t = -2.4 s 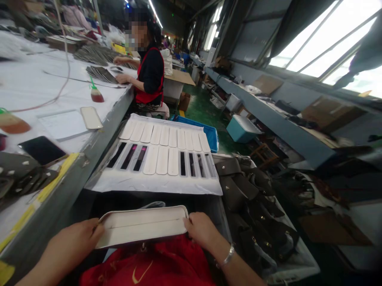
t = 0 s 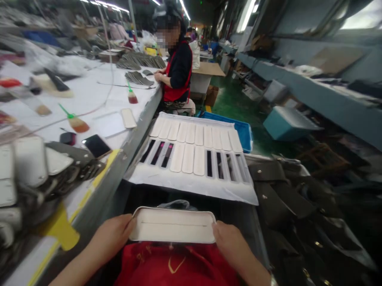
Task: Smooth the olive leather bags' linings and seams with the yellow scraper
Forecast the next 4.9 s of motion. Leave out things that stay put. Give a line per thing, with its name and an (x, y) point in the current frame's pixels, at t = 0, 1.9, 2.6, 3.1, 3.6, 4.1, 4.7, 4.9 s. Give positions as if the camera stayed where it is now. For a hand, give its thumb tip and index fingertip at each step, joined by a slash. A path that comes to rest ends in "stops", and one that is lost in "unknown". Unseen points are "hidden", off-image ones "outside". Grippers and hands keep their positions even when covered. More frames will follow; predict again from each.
olive leather bag with white lining panel: (173, 226) (173, 229) (160, 226) (163, 224) (171, 227) (167, 228) (178, 235) (177, 237)
left hand: (133, 220)/(127, 233) (148, 230)/(140, 232) (193, 251)/(202, 235) (190, 259)/(201, 232) (137, 217)/(128, 222) unknown
right hand: (213, 224)/(213, 235) (214, 230)/(216, 241) (212, 223)/(214, 229) (205, 224)/(211, 230) (206, 225)/(214, 236) (209, 220)/(214, 221) (207, 219)/(206, 221) (207, 226)/(208, 227)

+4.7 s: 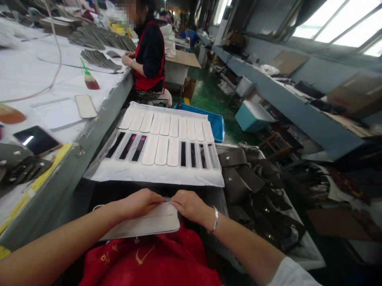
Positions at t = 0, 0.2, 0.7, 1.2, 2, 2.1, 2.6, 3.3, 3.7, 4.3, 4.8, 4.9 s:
olive leather bag with white lining panel: (140, 222) (140, 224) (134, 220) (135, 218) (129, 218) (131, 217) (124, 222) (128, 220) (127, 218) (128, 212) stops
left hand: (161, 205)/(166, 209) (158, 209)/(166, 210) (155, 211)/(167, 203) (131, 213)/(147, 205) (88, 217)/(109, 206) (90, 218)/(110, 208) (148, 234)/(145, 239) (149, 226)/(149, 226) (147, 222)/(149, 223) (134, 224)/(139, 215) (126, 219)/(125, 225) (125, 218)/(125, 224)
right hand: (171, 203)/(172, 206) (171, 209)/(174, 210) (168, 205)/(169, 202) (148, 203)/(144, 201) (105, 206)/(105, 206) (118, 207)/(119, 204) (169, 235)/(167, 235) (169, 227)/(177, 225) (163, 220)/(158, 236) (154, 216)/(148, 230) (139, 218)/(137, 231) (135, 219)/(133, 234)

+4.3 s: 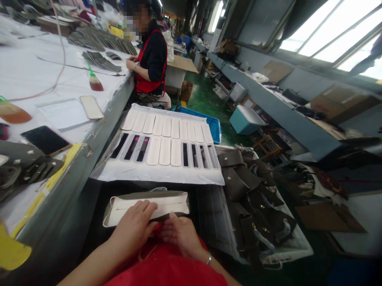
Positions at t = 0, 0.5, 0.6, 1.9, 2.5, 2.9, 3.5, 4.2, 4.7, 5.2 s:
olive leather bag with white lining panel: (147, 207) (146, 206) (145, 206) (143, 203) (142, 206) (143, 220) (161, 214) (161, 200) (166, 196) (162, 201)
yellow plastic scraper: (9, 249) (9, 249) (9, 249) (9, 249) (9, 249) (47, 240) (205, 207) (192, 204) (193, 202) (193, 201)
left hand: (154, 217)/(156, 209) (147, 212)/(145, 218) (146, 211)/(145, 217) (109, 215)/(107, 220) (21, 255)/(19, 230) outside/(37, 274) (169, 204)/(171, 195) (189, 184)/(192, 195) (182, 179)/(186, 195) (180, 183)/(184, 196)
right hand: (171, 209)/(165, 223) (159, 210)/(156, 223) (156, 212)/(153, 225) (113, 211)/(115, 231) (104, 212)/(95, 238) (93, 252)/(91, 278) (208, 203)/(206, 214) (192, 185)/(195, 193) (185, 181)/(189, 189) (181, 183)/(184, 189)

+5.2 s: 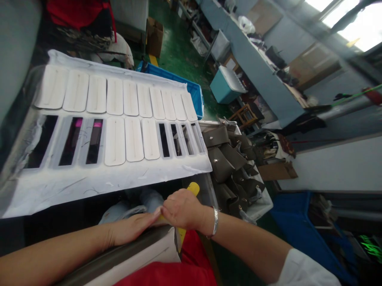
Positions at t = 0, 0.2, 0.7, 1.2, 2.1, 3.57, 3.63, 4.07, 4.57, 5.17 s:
olive leather bag with white lining panel: (130, 254) (129, 260) (125, 268) (119, 269) (121, 272) outside outside outside outside outside
yellow plastic scraper: (181, 216) (181, 218) (183, 225) (184, 228) (185, 230) (194, 237) (194, 237) (211, 248) (199, 269) (193, 262)
left hand: (160, 211)/(167, 221) (163, 216)/(166, 229) (165, 218)/(163, 235) (166, 219)/(163, 239) (169, 227)/(176, 238) (188, 247)/(178, 225) (188, 249)/(177, 225) outside/(167, 227) (161, 274)/(172, 230) (155, 270)/(180, 237)
right hand: (160, 210)/(167, 210) (158, 209)/(167, 213) (160, 213)/(169, 216) (163, 213)/(170, 219) (164, 218)/(171, 222) (182, 232)/(185, 232) (184, 233)/(188, 234) (212, 235)/(200, 252) outside/(193, 267) (192, 282)/(186, 264)

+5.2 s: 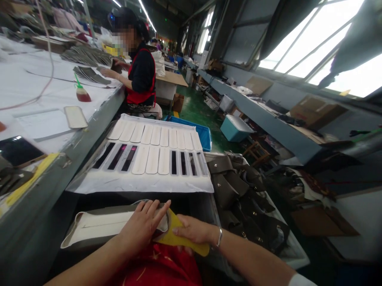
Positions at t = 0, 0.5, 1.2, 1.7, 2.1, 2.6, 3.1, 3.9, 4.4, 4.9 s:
yellow plastic scraper: (178, 234) (174, 230) (170, 232) (189, 246) (187, 205) (182, 197) (174, 194) (186, 197) (175, 181) (170, 181)
left hand: (151, 224)/(170, 202) (153, 222)/(169, 201) (157, 244)/(165, 202) (152, 242)/(164, 207) stops
right hand: (173, 231)/(172, 231) (171, 228)/(169, 232) (166, 227)/(160, 233) (181, 229)/(174, 242) (182, 200)/(178, 198) (179, 192)/(175, 191) (172, 191)/(170, 187) (178, 194)/(174, 191) (169, 178)/(167, 179) (162, 181)/(160, 182)

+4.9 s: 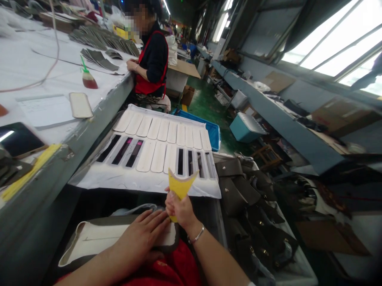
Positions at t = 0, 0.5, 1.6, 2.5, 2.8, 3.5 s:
olive leather bag with white lining panel: (118, 240) (112, 247) (90, 225) (128, 227) (128, 224) (122, 233)
yellow plastic scraper: (179, 191) hidden (83, 200) (103, 202) (108, 205) (117, 213)
left hand: (156, 256)/(170, 219) (131, 264)/(140, 227) (29, 226)/(69, 207) (96, 218)/(99, 219) (98, 223)/(107, 211) (79, 225)/(96, 210)

